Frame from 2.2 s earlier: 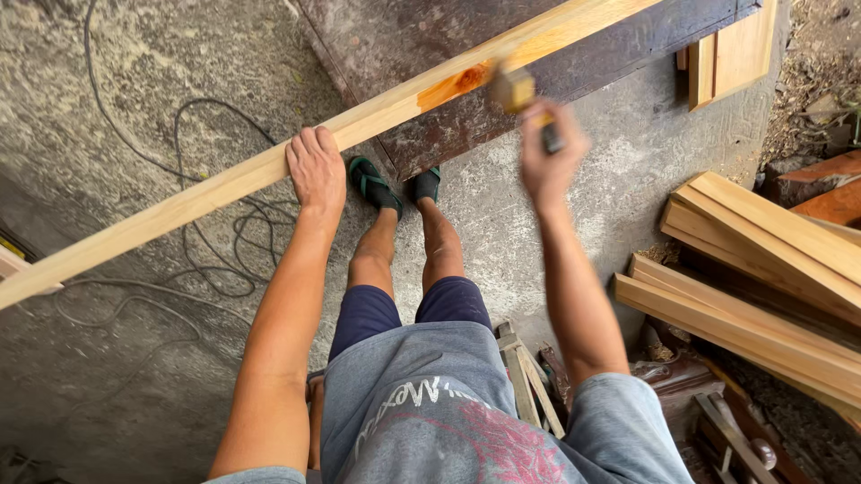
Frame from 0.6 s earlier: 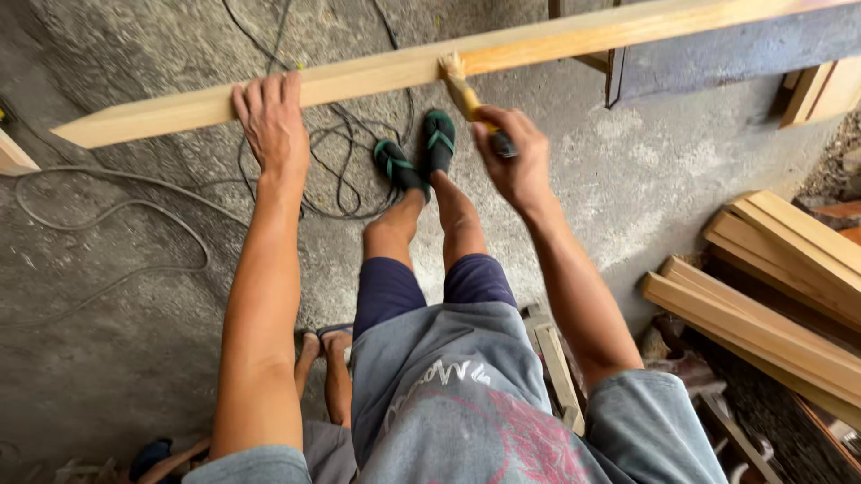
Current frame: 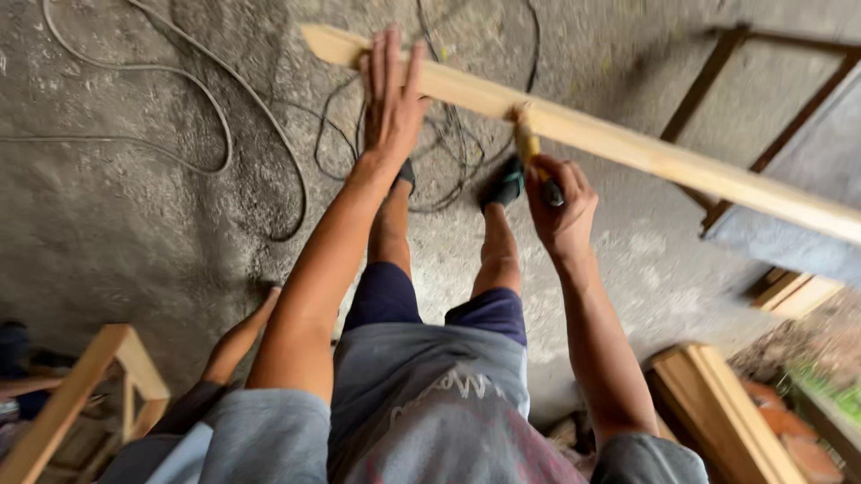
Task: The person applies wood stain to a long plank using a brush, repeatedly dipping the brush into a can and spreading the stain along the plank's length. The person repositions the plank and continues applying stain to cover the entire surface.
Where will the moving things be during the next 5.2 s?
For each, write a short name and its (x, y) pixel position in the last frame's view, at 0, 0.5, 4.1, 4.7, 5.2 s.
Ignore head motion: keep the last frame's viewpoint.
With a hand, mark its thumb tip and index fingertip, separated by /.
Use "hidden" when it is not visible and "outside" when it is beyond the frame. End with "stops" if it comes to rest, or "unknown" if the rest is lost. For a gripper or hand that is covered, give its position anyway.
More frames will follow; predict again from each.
long wooden plank with mitered ends: (646, 153) (630, 146) (774, 202) (774, 202) (734, 185)
paintbrush with yellow and black handle: (533, 152) (371, 69) hidden outside (647, 219)
left hand: (430, 87)/(419, 36) (404, 79)/(369, 13) (555, 192)/(541, 164) (425, 151)/(405, 116) (367, 113)/(327, 68)
right hand: (535, 167)/(542, 155) (371, 79)/(370, 63) unknown

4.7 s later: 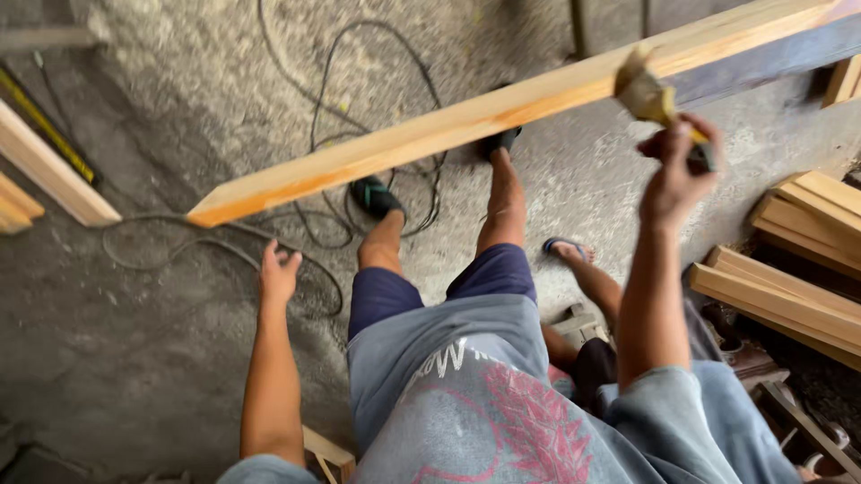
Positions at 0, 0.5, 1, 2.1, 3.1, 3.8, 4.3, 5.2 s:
long wooden plank with mitered ends: (673, 51) (534, 125) (529, 142) (413, 188) (458, 151) (758, 30) stops
paintbrush with yellow and black handle: (659, 108) (445, 227) (477, 241) (203, 313) (367, 247) (629, 197) (812, 245) outside
left hand: (300, 254)/(273, 238) (253, 250)/(207, 242) (252, 255)/(220, 237) (242, 237)/(231, 224) (218, 251)/(199, 233) (318, 282)/(290, 244) (530, 201)/(530, 152) (769, 89)/(755, 76)
right hand: (681, 127)/(679, 119) (463, 244)/(461, 233) (489, 263)/(488, 249) (221, 327)/(214, 317) (367, 250)/(363, 246) (627, 212)/(639, 201) (811, 267)/(812, 253) outside

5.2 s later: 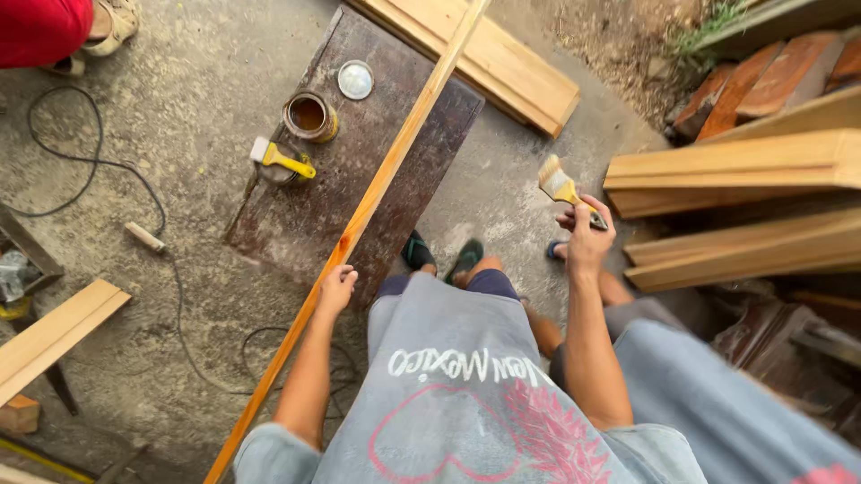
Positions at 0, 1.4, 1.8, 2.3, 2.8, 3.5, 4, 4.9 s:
long wooden plank with mitered ends: (352, 231) (352, 231) (352, 231) (352, 231) (399, 218) (409, 247) (416, 247) (425, 236)
paintbrush with yellow and black handle: (568, 192) (502, 33) (484, 67) (482, 78) (527, 43) (488, 39) (492, 32) (502, 15)
left hand: (355, 272)/(351, 266) (431, 265)/(413, 263) (432, 268)/(416, 265) (432, 280)/(417, 279) (326, 384)/(329, 366) (310, 399)/(312, 384) (327, 429)/(325, 409) (411, 268)/(379, 285)
right hand: (582, 207)/(582, 198) (510, 32)/(508, 32) (489, 67)/(488, 67) (495, 84)/(489, 78) (539, 18)/(521, 32) (514, 21)/(496, 40) (534, 26)/(512, 42) (509, 15)/(509, 7)

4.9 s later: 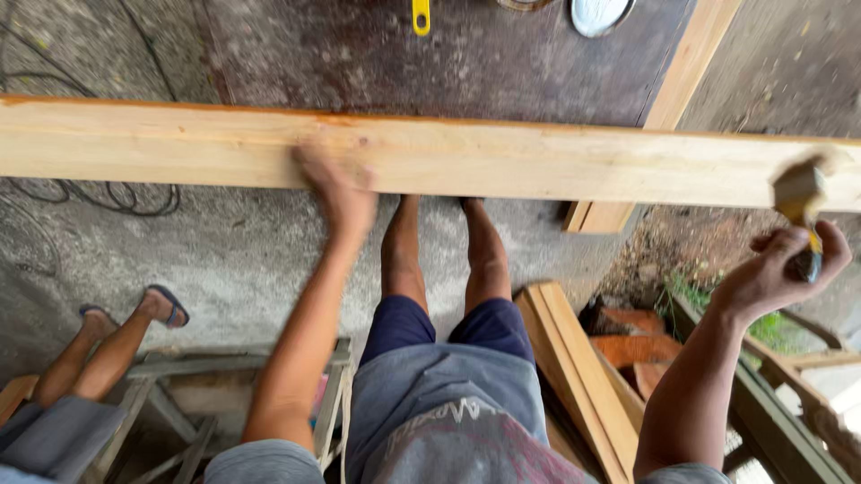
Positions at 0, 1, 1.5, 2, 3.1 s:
long wooden plank with mitered ends: (417, 156) (439, 157) stops
paintbrush with yellow and black handle: (802, 215) (682, 89) (599, 1) hidden (838, 226)
left hand: (365, 175)/(313, 145) (478, 201)/(426, 142) (473, 202)/(420, 147) (489, 186)/(429, 126) (650, 204)/(701, 136)

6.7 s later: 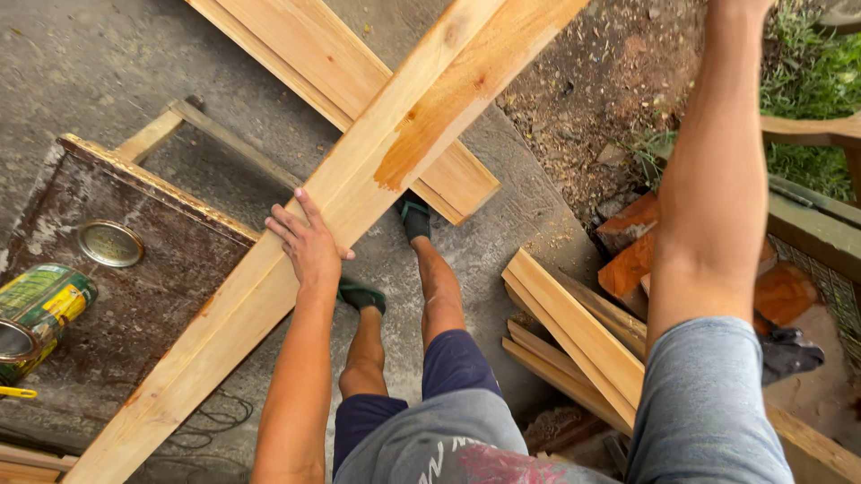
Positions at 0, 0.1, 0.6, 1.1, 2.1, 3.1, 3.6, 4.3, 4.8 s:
paintbrush with yellow and black handle: hidden hidden (584, 46) (511, 133) (366, 223) hidden hidden (93, 423) (392, 76)
left hand: (351, 252)/(291, 189) (351, 253)/(292, 190) (352, 249)/(294, 191) (354, 249)/(297, 191) (273, 320)/(196, 324) (250, 321)/(217, 319) (250, 324)/(213, 330) (244, 326)/(198, 331) (245, 330)/(174, 338)
right hand: outside outside (590, 37)/(588, 38) (503, 141)/(507, 132) (370, 229)/(368, 225) unknown

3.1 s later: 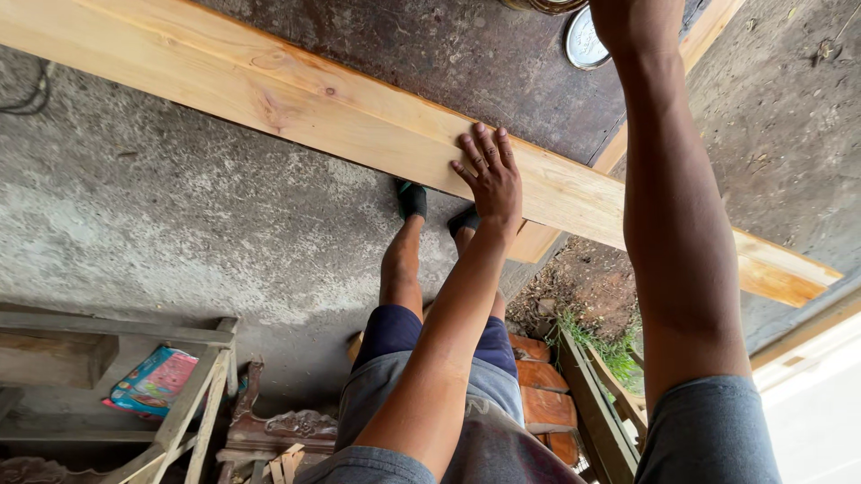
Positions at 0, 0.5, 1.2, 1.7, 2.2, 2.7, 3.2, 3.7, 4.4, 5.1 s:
paintbrush with yellow and black handle: hidden hidden (736, 181) outside outside outside hidden hidden outside outside
left hand: (503, 162)/(497, 126) (504, 165)/(493, 129) (493, 157)/(495, 115) (501, 164)/(500, 96) (498, 174)/(503, 108) (607, 217)/(605, 157) (639, 239)/(679, 183) (626, 242)/(660, 185) (619, 237)/(644, 178) (628, 227)/(644, 170)

